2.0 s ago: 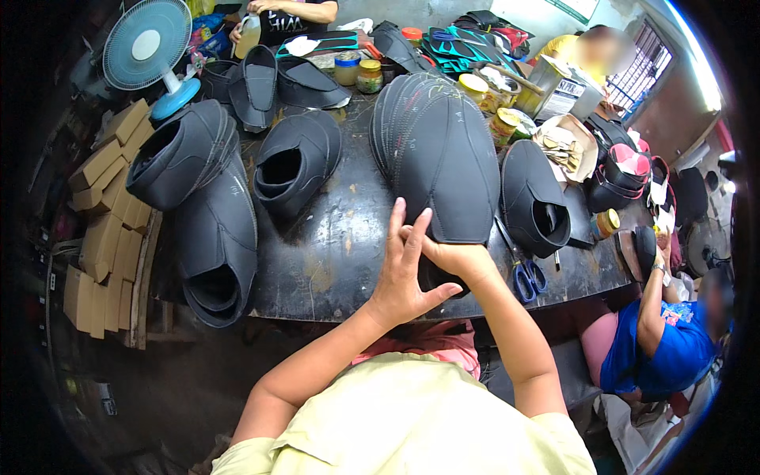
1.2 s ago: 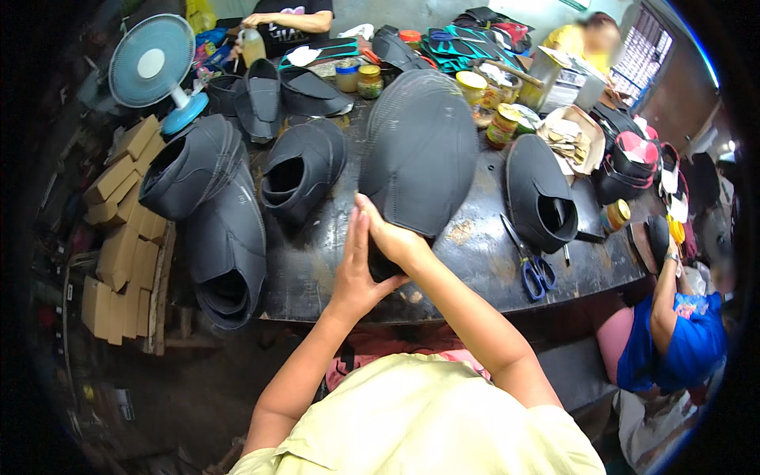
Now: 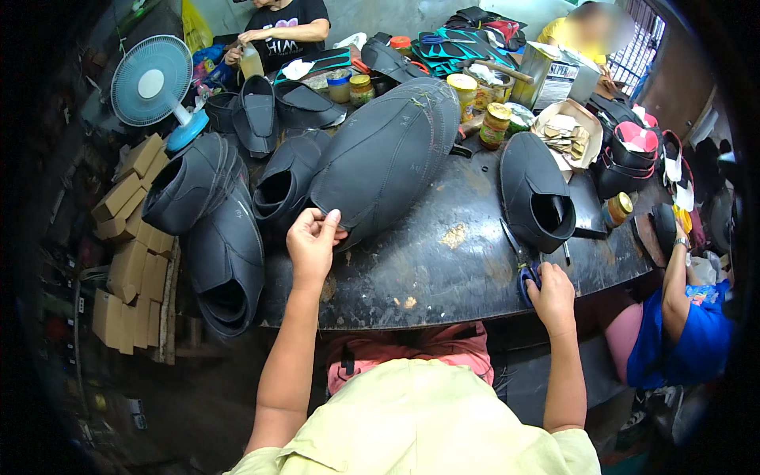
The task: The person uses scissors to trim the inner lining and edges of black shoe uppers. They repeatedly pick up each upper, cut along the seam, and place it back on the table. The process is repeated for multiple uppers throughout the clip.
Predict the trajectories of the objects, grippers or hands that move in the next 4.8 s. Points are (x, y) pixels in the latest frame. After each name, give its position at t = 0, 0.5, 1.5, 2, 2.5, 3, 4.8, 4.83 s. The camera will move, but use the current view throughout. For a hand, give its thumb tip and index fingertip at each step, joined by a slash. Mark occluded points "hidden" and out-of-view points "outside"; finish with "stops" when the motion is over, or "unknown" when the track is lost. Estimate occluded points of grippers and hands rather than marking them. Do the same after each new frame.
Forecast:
blue-handled scissors: (524, 268) (516, 301) (483, 271) (509, 271) (572, 226) (566, 224) (461, 306) (455, 300)
black shoe upper with pink-edged lining: (380, 160) (371, 182) (375, 205) (372, 195) (447, 220) (469, 229) (388, 224) (388, 226)
left hand: (335, 211)/(331, 217) (282, 193)/(285, 188) (286, 212)/(288, 209) (275, 200)/(281, 194) (399, 190)/(412, 178) (415, 216)/(430, 201) (334, 191)/(362, 158) (336, 192)/(364, 158)
right hand: (532, 283)/(541, 272) (496, 335)/(509, 323) (467, 289)/(469, 292) (482, 290)/(495, 286) (560, 262)/(539, 238) (523, 248)/(534, 228) (502, 336)/(441, 361) (482, 332)/(436, 356)

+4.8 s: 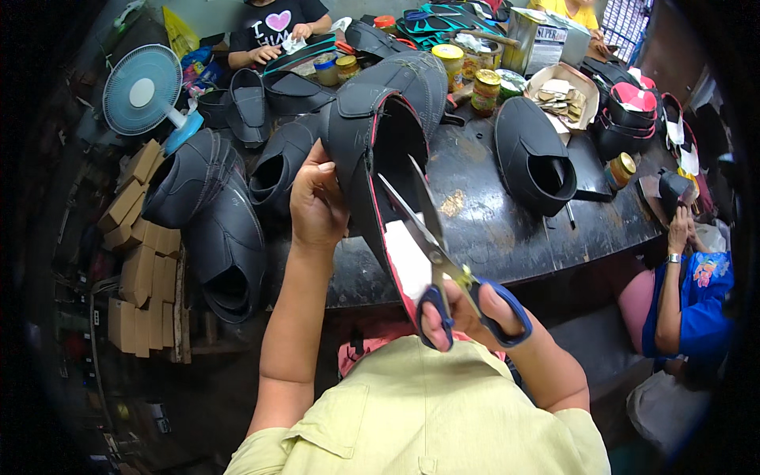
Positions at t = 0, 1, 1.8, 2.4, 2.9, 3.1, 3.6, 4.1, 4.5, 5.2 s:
blue-handled scissors: (449, 265) (523, 223) (505, 307) (491, 298) (551, 304) (557, 331) (540, 310) (528, 288) (508, 275) (505, 282)
black shoe upper with pink-edged lining: (378, 196) (448, 229) (451, 237) (450, 237) (465, 243) (462, 254) (463, 267) stops
left hand: (322, 167)/(348, 131) (378, 298)/(386, 277) (459, 258)/(456, 251) (460, 256)/(457, 254) (450, 290)/(456, 275) (494, 299)/(502, 286) (482, 262)/(485, 253) (476, 267)/(477, 253) (470, 247)/(474, 222) (465, 226)/(462, 220)
right hand: (478, 296)/(435, 326) (491, 242)/(501, 243) (510, 309)/(504, 341) (488, 297)/(486, 326) (537, 312)/(549, 319) (547, 342)/(563, 342) (541, 320)/(552, 306) (527, 307)/(517, 309) (512, 312)/(507, 305) (500, 314)/(500, 311)

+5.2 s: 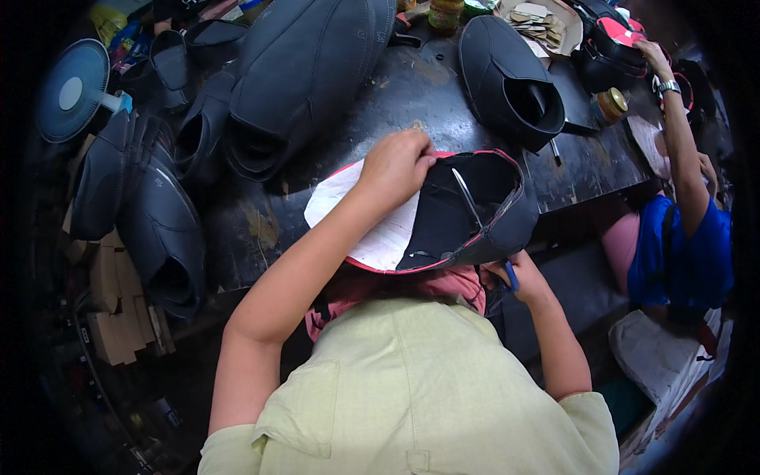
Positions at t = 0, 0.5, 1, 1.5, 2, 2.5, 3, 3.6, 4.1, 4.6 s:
blue-handled scissors: (481, 226) (482, 228) (478, 225) (480, 221) (487, 225) (481, 224) (521, 257) (477, 223) (478, 218) (476, 215)
small grey lining scrap: hidden hidden hidden hidden hidden hidden (449, 212) (465, 211) (464, 209) (429, 157)
left hand: (428, 163)/(425, 156) (450, 166)/(438, 158) (448, 158)/(443, 150) (448, 153)/(440, 139) (430, 170)/(439, 155) (440, 203)/(442, 194) (434, 214)/(439, 208) (438, 198)/(437, 191) (440, 199)/(439, 190) (426, 174)/(425, 173)
right hand: (478, 263)/(477, 259) (477, 261)/(476, 258) (478, 265)/(479, 262) (480, 263)/(480, 260) (510, 266)/(521, 248) (516, 264)/(526, 239) (513, 255)/(525, 242) (507, 257)/(513, 230) (509, 248)/(512, 231) (510, 246)/(512, 233)

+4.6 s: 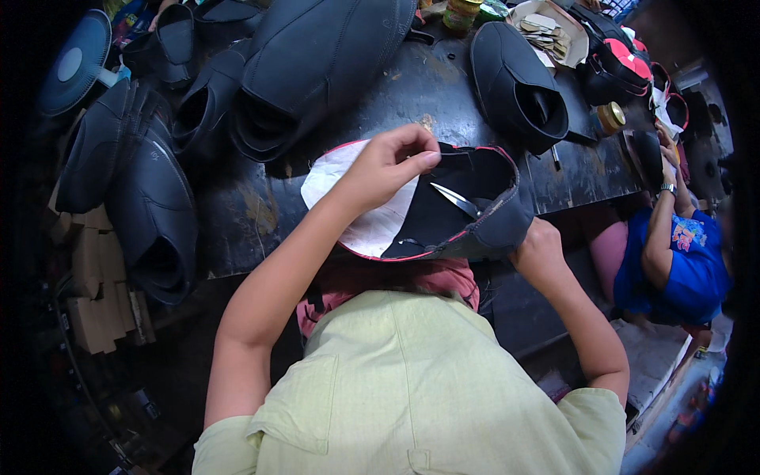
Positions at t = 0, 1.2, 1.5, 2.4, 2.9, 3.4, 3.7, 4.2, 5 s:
blue-handled scissors: (475, 213) (469, 251) (456, 254) (460, 242) (458, 254) (461, 257) (459, 249) (464, 253) (553, 256)
black shoe upper with pink-edged lining: (418, 202) (447, 179) (448, 178) (437, 178) (433, 190) (433, 190) (433, 190) (442, 184) (472, 97)
small grey lining scrap: (444, 150) (272, 247) stops
left hand: (438, 167)/(435, 166) (413, 207)/(426, 194) (414, 199)/(424, 193) (412, 208)/(426, 203) (404, 222)/(415, 217) (400, 209)/(409, 198) (397, 205)/(405, 191) (386, 188)/(384, 180) (389, 77)/(382, 90)
right hand: (507, 245)/(510, 232) (469, 281)/(454, 272) (484, 293)/(469, 308) (487, 259)/(451, 264) (478, 272)/(456, 285) (474, 270)/(452, 278) (474, 260)/(452, 267) (482, 272)/(467, 286) (552, 284)/(540, 285)

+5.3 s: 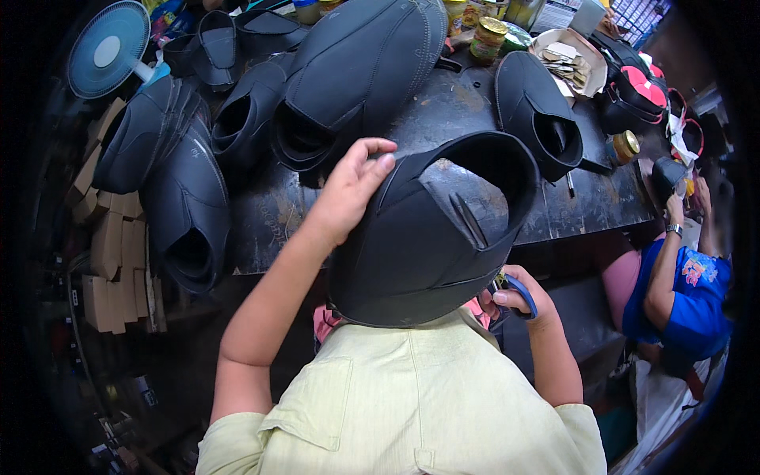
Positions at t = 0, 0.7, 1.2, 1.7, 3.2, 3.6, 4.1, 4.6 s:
blue-handled scissors: (495, 275) (504, 301) (512, 299) (513, 300) (501, 265) (532, 235) (522, 207) (522, 207)
black shoe upper with pink-edged lining: (425, 235) (438, 251) (445, 253) (447, 254) (457, 263) (431, 253) (426, 250) (610, 130)
left hand: (395, 154)/(400, 149) (443, 246)/(412, 183) (448, 238)/(419, 189) (451, 240)/(419, 187) (464, 235)/(443, 193) (436, 212)/(413, 176) (427, 211)/(402, 179) (382, 197)/(369, 167)
right hand: (491, 299)/(489, 299) (487, 322)/(479, 302) (497, 314)/(489, 303) (498, 317)/(488, 302) (503, 296)/(495, 271) (527, 247)/(543, 238) (535, 228)/(520, 193) (655, 198)/(664, 194)

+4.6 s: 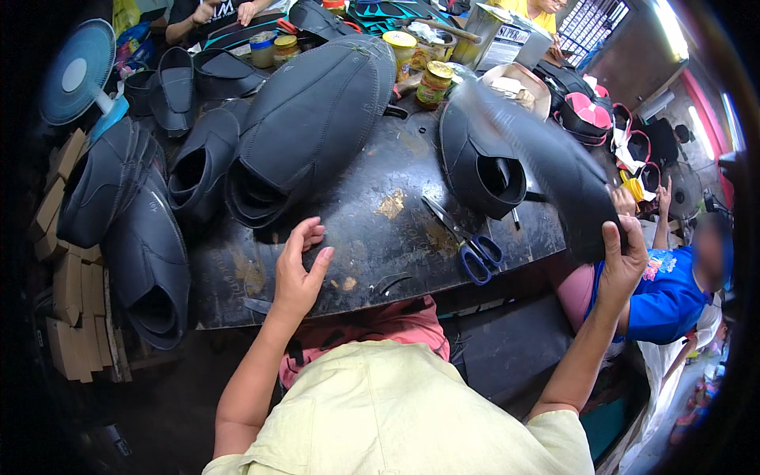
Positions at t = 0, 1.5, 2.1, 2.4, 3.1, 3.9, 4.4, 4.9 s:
blue-handled scissors: (467, 243) (465, 244) (476, 266) (481, 268) (483, 205) (503, 261) (511, 249) (513, 212)
black shoe upper with pink-edged lining: (552, 166) (497, 147) stops
black shoe upper: (315, 119) (315, 119) (317, 118) (291, 157) (357, 254) (363, 269) (378, 277) (376, 276)
left hand: (335, 249)/(321, 220) (270, 214)/(261, 207) (319, 95)/(286, 60) (310, 87)/(301, 85) (370, 199)/(373, 185) (411, 220)/(432, 176) (432, 243)/(457, 164) (431, 223)/(443, 131)
right hand: (599, 222)/(609, 216) (483, 260)/(489, 245) (477, 290)/(490, 282) (472, 294)/(490, 289) (431, 233)/(444, 216) (481, 293)/(488, 280) (502, 278)/(496, 264) (470, 248)/(471, 225)

